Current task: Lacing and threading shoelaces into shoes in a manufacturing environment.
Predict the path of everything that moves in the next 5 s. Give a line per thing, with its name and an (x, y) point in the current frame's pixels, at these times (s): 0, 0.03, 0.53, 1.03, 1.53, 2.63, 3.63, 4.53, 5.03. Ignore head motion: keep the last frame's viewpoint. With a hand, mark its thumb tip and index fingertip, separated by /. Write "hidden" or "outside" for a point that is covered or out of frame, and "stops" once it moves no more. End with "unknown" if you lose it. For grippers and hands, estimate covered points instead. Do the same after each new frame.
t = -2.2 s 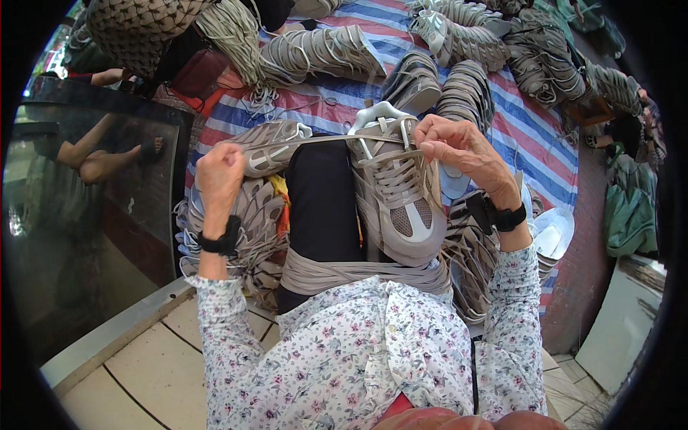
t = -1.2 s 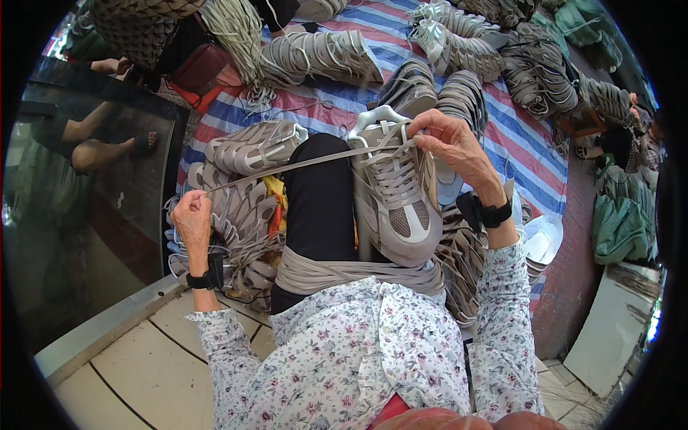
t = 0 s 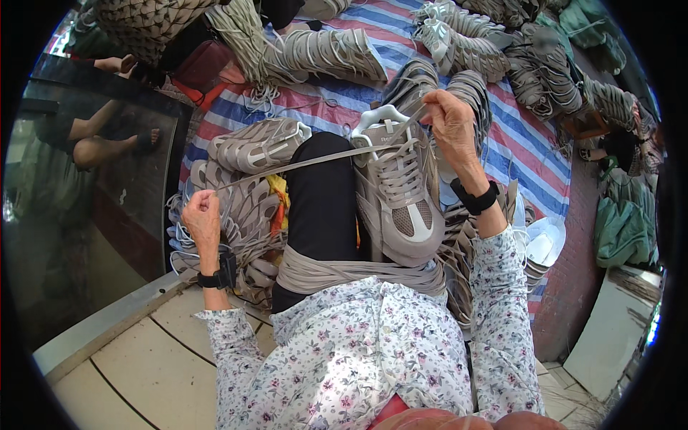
flat grey shoelace: (333, 157) (335, 156) (366, 147) (391, 157) (385, 169) (379, 175) (368, 185) (384, 174) (394, 162)
left hand: (213, 194)/(211, 193) (213, 193)/(212, 191) (169, 181)/(176, 168) (296, 261)/(317, 219) (344, 161)/(351, 157) (344, 160)/(345, 154) (349, 148)/(349, 146) (351, 161)/(352, 150) (354, 179)/(356, 177)
right hand: (432, 102)/(427, 99) (432, 102)/(426, 99) (436, 146)/(439, 146) (505, 146)/(499, 133) (491, 170)/(490, 164) (410, 132)/(410, 130) (377, 146)/(373, 142) (393, 117)/(392, 116) (447, 78)/(435, 77)

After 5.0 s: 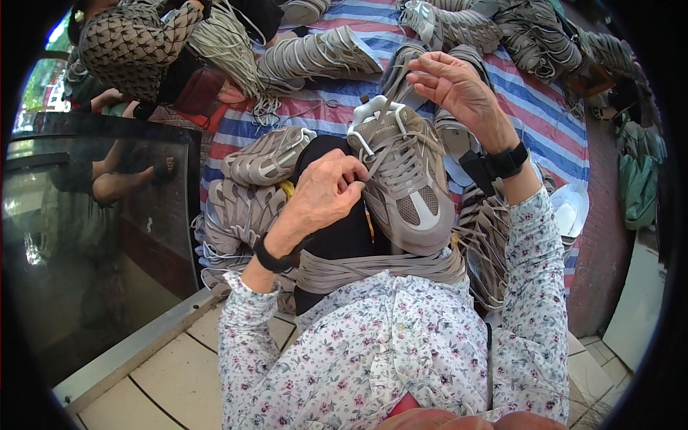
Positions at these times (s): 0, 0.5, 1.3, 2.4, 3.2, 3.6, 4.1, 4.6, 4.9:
flat grey shoelace: (392, 156) (389, 140) (392, 159) (391, 156) (357, 132) (337, 141) stops
left hand: (356, 180)/(358, 178) (354, 146)/(347, 136) (352, 150)/(363, 152) (390, 131)/(395, 126) (255, 150)/(255, 149) (240, 187)/(237, 185) (249, 190)/(246, 188) (255, 192)/(254, 189) (246, 199)/(245, 198)
right hand: (430, 58)/(418, 59) (436, 54)/(426, 58) (437, 49)/(428, 47) (414, 124)/(414, 134) (410, 120)/(410, 130) (391, 126)/(387, 128) (404, 122)/(401, 118) (398, 125)/(397, 127) (395, 109)/(392, 107)

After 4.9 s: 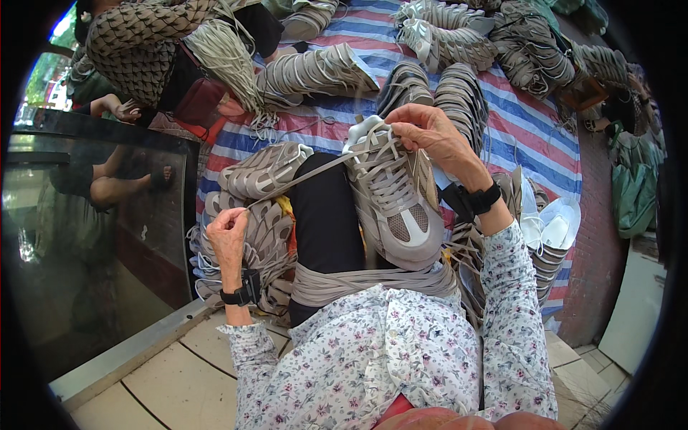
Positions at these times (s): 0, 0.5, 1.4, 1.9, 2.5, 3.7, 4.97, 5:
laced grey sneaker upper: (393, 193) (393, 194) (395, 195) (392, 196) (393, 196) (393, 191) (379, 182) (380, 181)
unlaced grey sneaker upper: hidden hidden hidden hidden hidden (411, 249) (411, 234) (412, 234)
flat grey shoelace: (339, 161) (343, 164) (389, 175) (384, 174) (384, 175) (387, 171) (350, 164) (350, 163)
left hand: (245, 212)/(243, 210) (246, 213)/(246, 206) (385, 152)/(381, 151) (356, 142)/(362, 143) (360, 167)/(355, 164) (371, 135)/(373, 139) (340, 123)/(348, 121) (341, 125)/(349, 123)
right hand: (391, 128)/(388, 126) (410, 125)/(403, 126) (419, 173)/(416, 169) (417, 173)/(414, 169) (420, 173)/(416, 170) (431, 181)/(430, 171) stops

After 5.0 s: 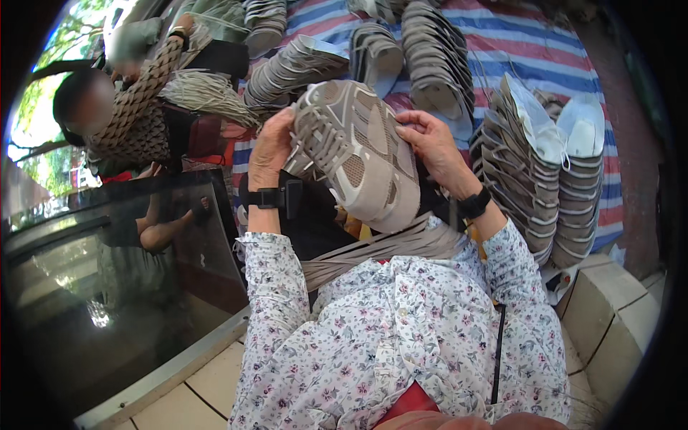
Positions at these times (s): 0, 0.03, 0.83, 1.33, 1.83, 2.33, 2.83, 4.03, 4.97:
laced grey sneaker upper: (346, 148) (347, 148) (317, 224) (308, 223) (348, 174) (353, 176) (345, 174) (306, 148) (316, 135)
unlaced grey sneaker upper: (398, 188) (400, 188) (365, 124) (385, 82) (471, 97) (467, 95) (468, 94) (422, 80) (436, 108)
flat grey shoelace: (319, 142) (319, 142) (337, 281) (317, 242) (340, 175) (346, 174) (335, 172) (301, 170) (310, 149)
left hand: (291, 113)/(301, 107) (293, 114)/(302, 108) (321, 278)/(318, 268) (291, 231)/(286, 221) (318, 140)/(330, 124) (337, 164)/(346, 158) (273, 142)/(279, 125) (257, 124)/(274, 110) (262, 118)/(274, 108)
right hand: (398, 129)/(396, 118) (398, 130)/(396, 119) (360, 89)/(363, 87) (398, 34)/(397, 37) (500, 51)/(501, 45) (507, 57)/(511, 53) (507, 65)/(509, 57) (439, 29)/(422, 11) (469, 66)/(460, 47)

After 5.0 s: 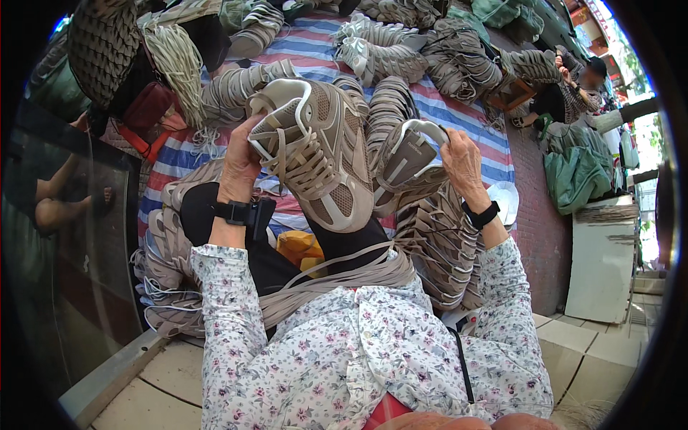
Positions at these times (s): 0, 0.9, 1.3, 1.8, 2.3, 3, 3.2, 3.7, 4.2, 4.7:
laced grey sneaker upper: (315, 154) (322, 173) (300, 186) (290, 154) (321, 179) (321, 204) (323, 210) hidden hidden hidden
unlaced grey sneaker upper: (409, 167) (401, 164) (384, 181) (411, 169) (458, 162) (351, 172) (357, 172) (353, 191) (363, 188) (360, 188)
flat grey shoelace: (301, 164) (302, 197) (269, 216) (265, 172) (309, 194) hidden hidden hidden hidden hidden
left hand: (254, 113)/(271, 110) (274, 125)/(294, 120) (250, 143)/(263, 131) (250, 141)/(250, 119) (274, 151)/(283, 133) (301, 136)/(311, 144) (311, 135)/(318, 142) (318, 121)/(331, 141) (338, 156)/(346, 124) (328, 142)/(330, 144)
right hand: (448, 144)/(447, 129) (424, 173)/(430, 147) (412, 184)/(409, 171) (450, 151)/(448, 141) (492, 116)/(484, 113) (363, 98)/(369, 105) (376, 97)/(383, 97) (368, 116)/(362, 110) (389, 128)/(375, 140) (376, 132)/(364, 141)

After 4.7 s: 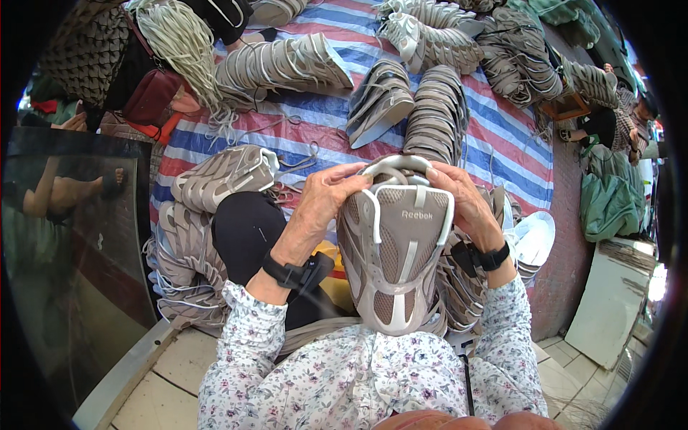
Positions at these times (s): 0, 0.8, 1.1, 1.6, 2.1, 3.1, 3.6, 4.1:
unlaced grey sneaker upper: (396, 247) (384, 253) (374, 251) (376, 270) stops
flat grey shoelace: hidden hidden hidden hidden (337, 319) (376, 284) (361, 299) (366, 291)
left hand: (365, 177)/(366, 167) (352, 188)/(357, 169) (347, 185)/(352, 163) (262, 264)/(267, 251) (316, 313)/(322, 311) (212, 277)/(211, 278) (373, 315)/(368, 313) (233, 361)/(238, 368)
right hand: (427, 170)/(409, 170) (397, 152)/(378, 158) (391, 157)/(375, 141) (360, 309)/(358, 305) (369, 321)/(363, 314) (584, 270)/(592, 248) (376, 293)/(378, 294) (511, 217)/(509, 217)

